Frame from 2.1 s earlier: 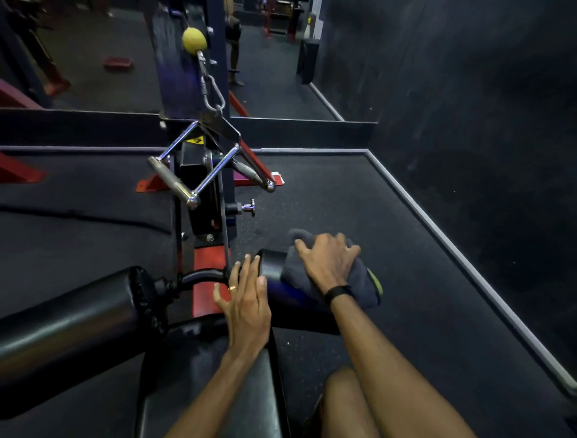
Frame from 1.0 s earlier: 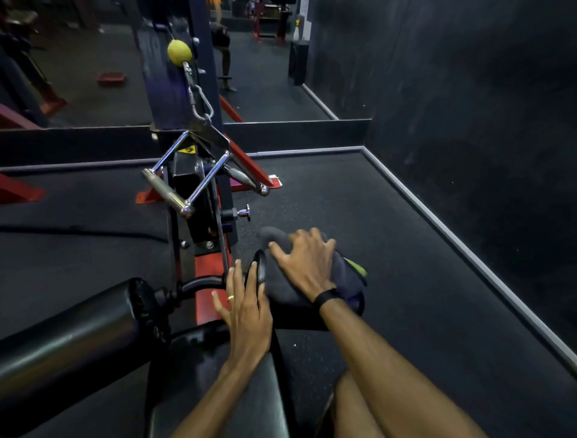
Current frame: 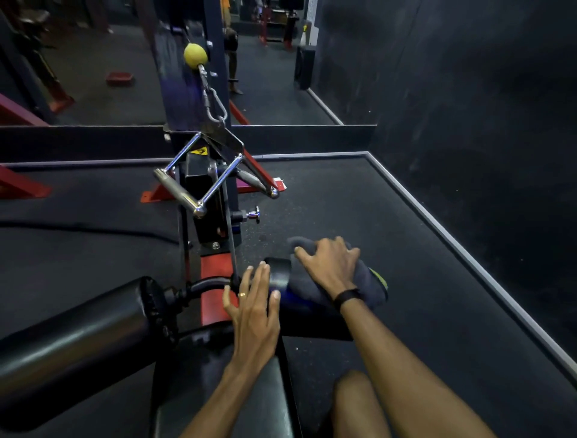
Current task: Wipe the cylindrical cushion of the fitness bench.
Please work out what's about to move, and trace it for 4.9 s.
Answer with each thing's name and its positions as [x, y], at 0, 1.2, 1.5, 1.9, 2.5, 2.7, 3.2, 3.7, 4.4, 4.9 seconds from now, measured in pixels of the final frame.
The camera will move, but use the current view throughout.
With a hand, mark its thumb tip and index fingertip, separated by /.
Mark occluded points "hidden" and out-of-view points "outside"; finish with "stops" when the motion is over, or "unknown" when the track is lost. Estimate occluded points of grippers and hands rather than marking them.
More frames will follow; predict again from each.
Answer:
gray cleaning cloth with green trim: [334, 275] [303, 269] [336, 303] [363, 279] [348, 305] [361, 287] [328, 296] [337, 335] [249, 386] [226, 353]
left hand: [273, 291]/[269, 266] [269, 313]/[262, 283] [268, 263]/[265, 254] [281, 275]/[270, 265] [271, 267]/[266, 259] [272, 269]/[269, 261] [249, 326]/[259, 297] [200, 372]/[205, 330] [179, 424]/[161, 414] [172, 421]/[150, 405]
right hand: [300, 246]/[315, 253] [269, 245]/[287, 253] [307, 297]/[321, 291] [343, 249]/[352, 256] [325, 293]/[337, 292] [343, 258]/[351, 269] [300, 279]/[316, 286] [310, 309]/[326, 317] [221, 382]/[249, 354] [192, 338]/[215, 323]

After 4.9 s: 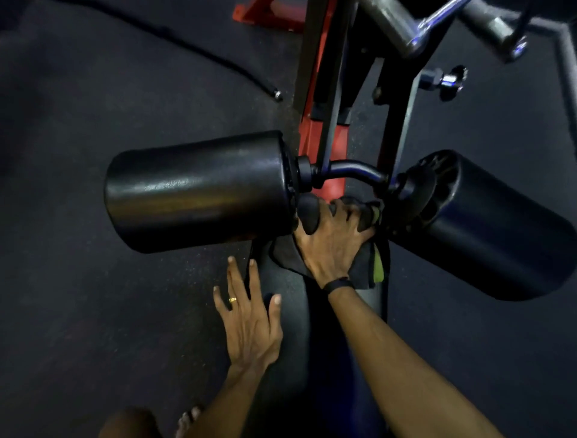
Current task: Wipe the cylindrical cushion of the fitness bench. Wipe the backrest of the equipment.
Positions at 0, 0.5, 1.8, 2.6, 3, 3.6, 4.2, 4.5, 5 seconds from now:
gray cleaning cloth with green trim: [329, 244] [353, 298] outside hidden hidden hidden hidden hidden hidden
left hand: [273, 289]/[250, 262] [257, 296]/[235, 272] outside unknown
right hand: [298, 216]/[321, 208] [332, 289]/[351, 275] outside unknown

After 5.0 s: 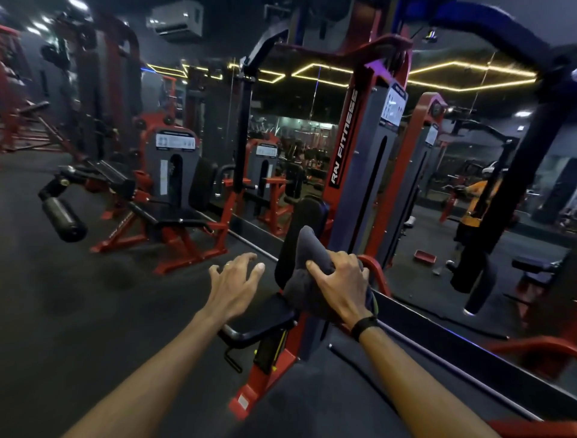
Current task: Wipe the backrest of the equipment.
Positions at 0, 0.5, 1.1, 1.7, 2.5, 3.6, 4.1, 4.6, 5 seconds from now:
gray cleaning cloth with green trim: [320, 278] [303, 203] [300, 202] [309, 201] [316, 201] [316, 229] [312, 238] [309, 247] [317, 204]
left hand: [261, 263]/[257, 256] [262, 188]/[260, 189] [269, 192]/[271, 190] [286, 185]/[290, 187] [311, 186]/[318, 185] [314, 204]/[322, 198] [314, 207]/[321, 198] [313, 199]/[320, 193] [307, 183]/[312, 181]
right hand: [311, 260]/[320, 257] [299, 190]/[308, 189] [300, 191]/[308, 195] [292, 194]/[303, 195] [312, 191]/[322, 195] [324, 225]/[320, 230] unknown

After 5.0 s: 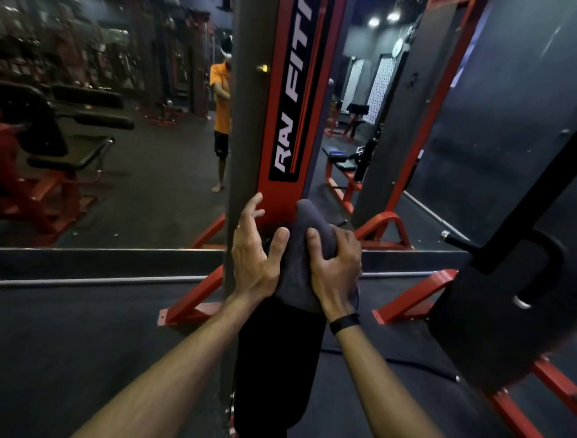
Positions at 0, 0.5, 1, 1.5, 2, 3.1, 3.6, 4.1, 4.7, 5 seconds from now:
gray cleaning cloth with green trim: [311, 260] [301, 258] [298, 256] [282, 263] [253, 367] [260, 297] [274, 272] [266, 266] [263, 258] [291, 265]
left hand: [282, 223]/[260, 194] [262, 216]/[243, 196] [256, 213]/[238, 197] [221, 240]/[206, 218] [150, 393]/[136, 376] [151, 332]/[151, 296] [181, 276]/[178, 243] [239, 210]/[249, 195] [275, 187]/[297, 221] [284, 196]/[314, 219]
right hand: [315, 230]/[322, 231] [283, 226]/[296, 226] [263, 233]/[280, 229] [233, 262]/[255, 248] [240, 414]/[229, 376] [232, 328]/[234, 303] [242, 270]/[269, 243] [239, 256]/[266, 238] [258, 240]/[290, 238] [304, 244]/[325, 246]

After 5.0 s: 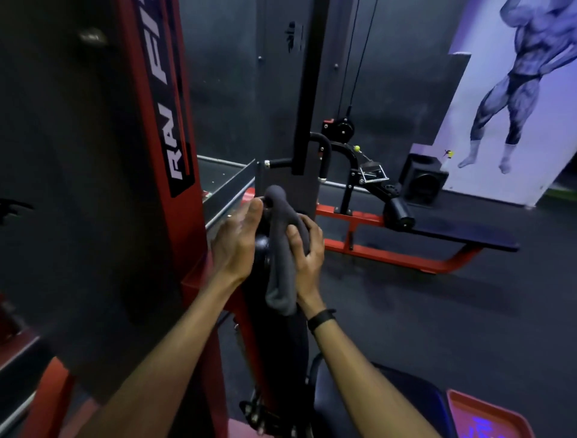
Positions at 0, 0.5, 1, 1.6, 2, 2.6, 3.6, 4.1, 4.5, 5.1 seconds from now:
gray cleaning cloth with green trim: [285, 251] [288, 250] [283, 267] [285, 291] [299, 295] [300, 288] [301, 342] [307, 331] [294, 344] [299, 389]
left hand: [252, 197]/[272, 201] [278, 211]/[281, 214] [274, 217]/[278, 210] [299, 225]/[282, 226] [308, 237]/[285, 212] [299, 230]/[286, 215] [308, 254]/[295, 232] [302, 253]/[293, 246] stops
right hand: [290, 226]/[293, 216] [297, 219]/[295, 219] [299, 236]/[301, 229] [305, 257]/[303, 245] [306, 274]/[309, 270] [312, 257]/[305, 253] [317, 319]/[309, 323] [312, 308]/[308, 318] [312, 306]/[309, 316] [317, 338]/[314, 354]

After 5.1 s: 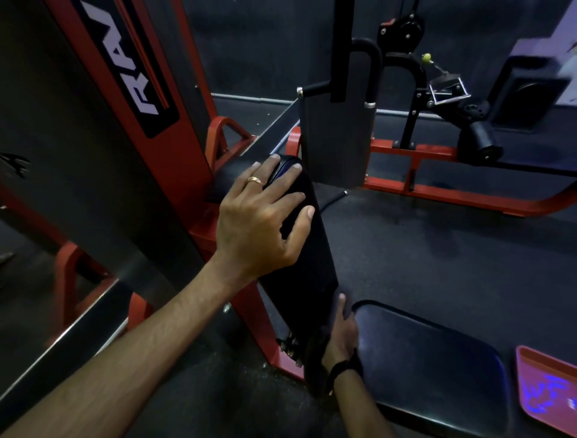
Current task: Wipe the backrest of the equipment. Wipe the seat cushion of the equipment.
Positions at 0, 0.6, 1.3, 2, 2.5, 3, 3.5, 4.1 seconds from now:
gray cleaning cloth with green trim: [326, 339] [342, 306] [303, 218] [305, 189] [333, 229] [404, 306] [494, 371] [439, 363]
left hand: [305, 202]/[297, 194] [306, 201]/[297, 173] [253, 162]/[234, 115] [257, 164]/[226, 114] [291, 198]/[231, 148] [404, 341]/[374, 299] [470, 410]/[420, 371] [447, 419]/[395, 420]
right hand: [346, 291]/[347, 305] [348, 285]/[345, 301] [315, 177]/[316, 183] [300, 130]/[303, 147] [342, 176]/[330, 194] [404, 260]/[393, 275] [482, 318]/[472, 332] [427, 381]/[394, 336]

